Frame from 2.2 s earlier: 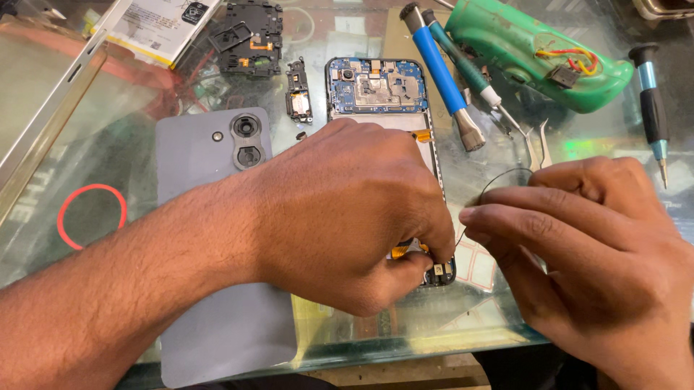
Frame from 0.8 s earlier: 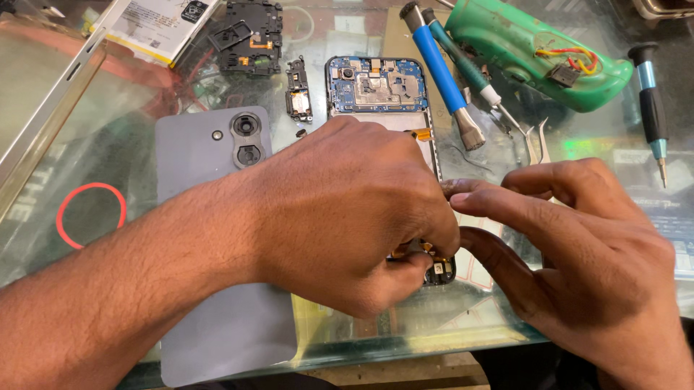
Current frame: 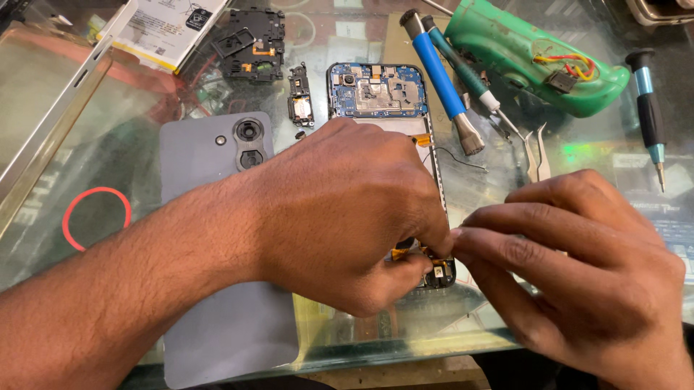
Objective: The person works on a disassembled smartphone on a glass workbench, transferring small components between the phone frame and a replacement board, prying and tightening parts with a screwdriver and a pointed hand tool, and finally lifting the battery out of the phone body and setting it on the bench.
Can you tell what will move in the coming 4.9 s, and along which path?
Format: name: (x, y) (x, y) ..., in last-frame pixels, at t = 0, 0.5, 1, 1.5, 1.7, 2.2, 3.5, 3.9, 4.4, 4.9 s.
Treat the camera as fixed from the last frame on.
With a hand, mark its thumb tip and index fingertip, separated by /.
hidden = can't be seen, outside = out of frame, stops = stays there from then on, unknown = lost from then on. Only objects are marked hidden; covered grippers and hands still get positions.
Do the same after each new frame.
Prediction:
thin black antenna cable: (442, 154) (427, 197) (421, 186) (430, 196) (436, 194) (433, 190) (434, 191) (436, 193) (437, 196) (438, 201)
left hand: (402, 264)/(426, 261) (393, 185)/(409, 187) (407, 125)/(420, 122) (413, 178)/(457, 169) (406, 185)/(429, 179) (409, 170)/(434, 162) (426, 150)/(429, 119) (441, 160)/(414, 116) (446, 146)/(429, 100) (435, 180)/(431, 83)
right hand: (471, 251)/(465, 225) (466, 268)/(459, 233) (465, 261)/(458, 236) (465, 263)/(458, 239) (466, 265)/(459, 241) (439, 270)/(451, 241) (445, 278)/(453, 251) (445, 279)/(455, 255) (449, 284)/(458, 256) (448, 286)/(457, 257)

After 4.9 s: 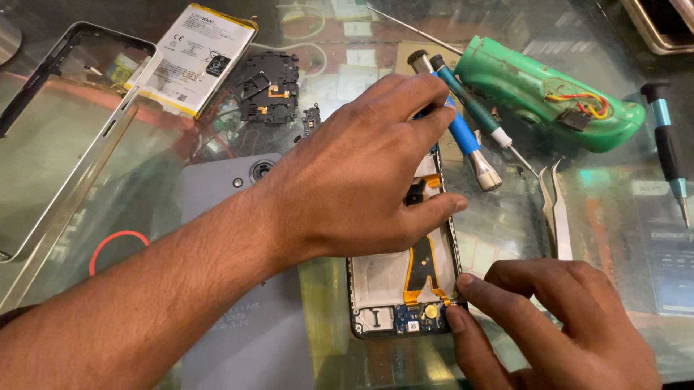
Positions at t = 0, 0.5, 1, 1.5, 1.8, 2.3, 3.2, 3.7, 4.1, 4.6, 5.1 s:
thin black antenna cable: (450, 225) (450, 226) (449, 225) (450, 224) (448, 227) (448, 229) (448, 224) (444, 217) (447, 241) (453, 246) (454, 246)
left hand: (447, 206)/(442, 112) (453, 204)/(445, 109) (452, 204)/(443, 116) (448, 190)/(441, 122) (452, 199)/(444, 123) (450, 204)/(443, 128) (423, 116)/(436, 74) (424, 112)/(441, 101) (427, 138)/(433, 134) (421, 139)/(422, 140) (417, 140)/(415, 143)
right hand: (462, 309)/(471, 281) (463, 310)/(471, 282) (463, 310)/(468, 263) (466, 314)/(467, 259) (510, 210)/(472, 171) (472, 193)/(447, 172) (477, 196)/(447, 169) (477, 187)/(442, 163) (477, 206)/(448, 184) (480, 162)/(458, 130) (454, 188)/(448, 153)

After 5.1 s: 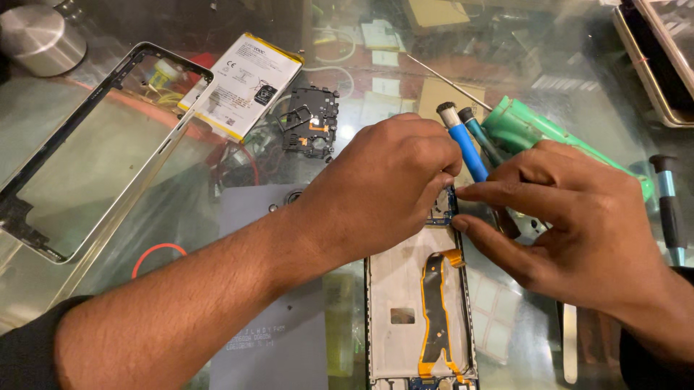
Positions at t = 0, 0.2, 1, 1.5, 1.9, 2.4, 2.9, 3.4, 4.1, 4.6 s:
left hand: (441, 177)/(439, 179) (441, 177)/(438, 177) (428, 168)/(448, 167) (425, 173)/(439, 177) (421, 180)/(432, 182) (426, 185)/(437, 183) (425, 185)/(438, 183) (425, 183)/(440, 171) (428, 185)/(444, 177) (433, 188)/(435, 183)
right hand: (469, 224)/(468, 191) (468, 227)/(463, 195) (467, 227)/(464, 198) (468, 228)/(465, 203) (468, 225)/(475, 210) (469, 227)/(480, 216) (468, 225)/(483, 215) stops

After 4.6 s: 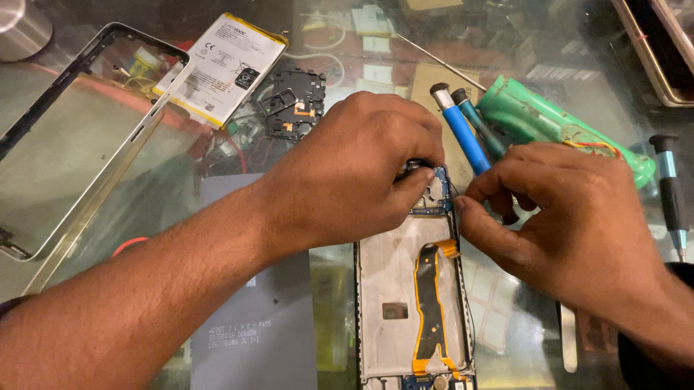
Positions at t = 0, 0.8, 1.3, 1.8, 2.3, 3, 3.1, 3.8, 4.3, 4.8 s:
green screwdriver with white collar: (486, 134) (486, 134) (486, 134) (486, 134) (486, 134) (493, 141) (502, 148) (498, 138) (568, 114) (607, 186)
left hand: (427, 176)/(429, 171) (428, 171)/(423, 179) (415, 187)/(408, 189) (417, 194)/(407, 197) (405, 184)/(419, 180) (407, 176)/(427, 171) (407, 175)/(427, 170) (408, 173)/(427, 168) (404, 172)/(430, 166) (406, 171)/(430, 162)
right hand: (466, 210)/(481, 202) (465, 210)/(480, 202) (466, 212)/(478, 201) (462, 209)/(479, 195) (556, 127)/(544, 109) (497, 186)/(503, 145) (506, 177)/(516, 140) (505, 169)/(516, 140) (563, 147)/(584, 117) (570, 209)/(568, 184)

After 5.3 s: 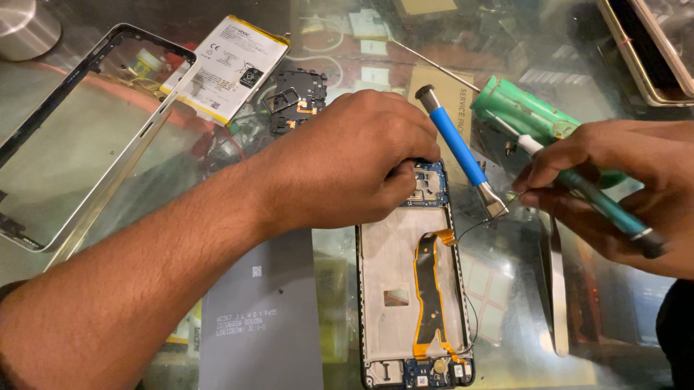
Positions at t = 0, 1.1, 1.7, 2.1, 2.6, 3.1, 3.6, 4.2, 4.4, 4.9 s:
thin black antenna cable: (459, 264) (464, 258) (464, 264) (464, 267) (466, 271) (474, 276) (483, 266) (476, 264) stops
green screwdriver with white collar: (580, 184) (508, 140) (504, 141) (492, 149) (528, 138) (527, 227) (532, 190) (531, 180) (525, 186) (519, 188)
left hand: (403, 168)/(428, 159) (410, 167)/(444, 158) (409, 167)/(449, 156) (407, 168)/(433, 166) (408, 168)/(438, 162) (404, 164)/(422, 166) (401, 165)/(420, 167) (403, 166)/(422, 162) (399, 165)/(428, 152) (405, 161)/(424, 156)
right hand: (533, 195)/(535, 184) (486, 162)/(475, 136) (470, 166)/(473, 134) (456, 172)/(468, 141) (491, 143)/(507, 120) (508, 244)/(503, 223) (499, 215)/(504, 184) (495, 218)/(508, 170) (493, 212)/(500, 181) (492, 207)/(493, 177)

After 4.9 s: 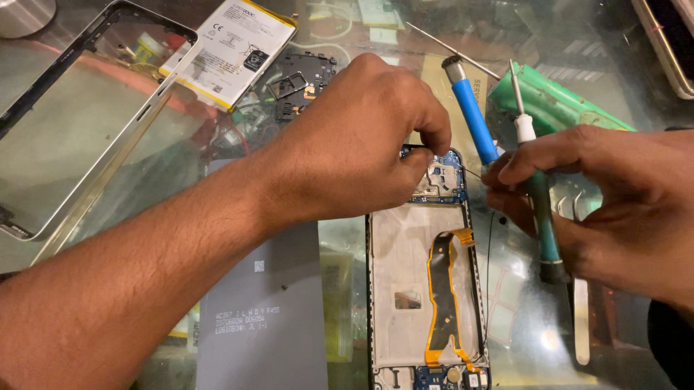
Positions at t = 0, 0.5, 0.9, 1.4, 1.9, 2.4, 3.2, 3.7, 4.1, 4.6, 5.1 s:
thin black antenna cable: (488, 255) (482, 257) (478, 259) (478, 258) (475, 262) (460, 266) (457, 265) (457, 266) (455, 267) (449, 269) (447, 271)
green screwdriver with white collar: (537, 182) (520, 186) (519, 189) (540, 167) (533, 169) (535, 160) (523, 146) (502, 161) (491, 159) stops
left hand: (417, 152)/(437, 147) (416, 161)/(443, 158) (419, 168)/(437, 176) (448, 176)/(453, 175) (462, 181)/(449, 182) (455, 182)/(442, 179) (444, 178)/(434, 181) (438, 177)/(425, 173) (434, 177)/(418, 174) (432, 175)/(417, 173) (433, 184)/(425, 176)
right hand: (507, 202)/(509, 170) (510, 198)/(494, 170) (506, 203)/(488, 171) (493, 210)/(515, 161) (490, 215)/(513, 164) (507, 185)/(516, 152) (479, 161)/(500, 139) (478, 178)/(481, 153) (508, 186)/(474, 147) (503, 191)/(475, 147) (499, 189)/(474, 147)

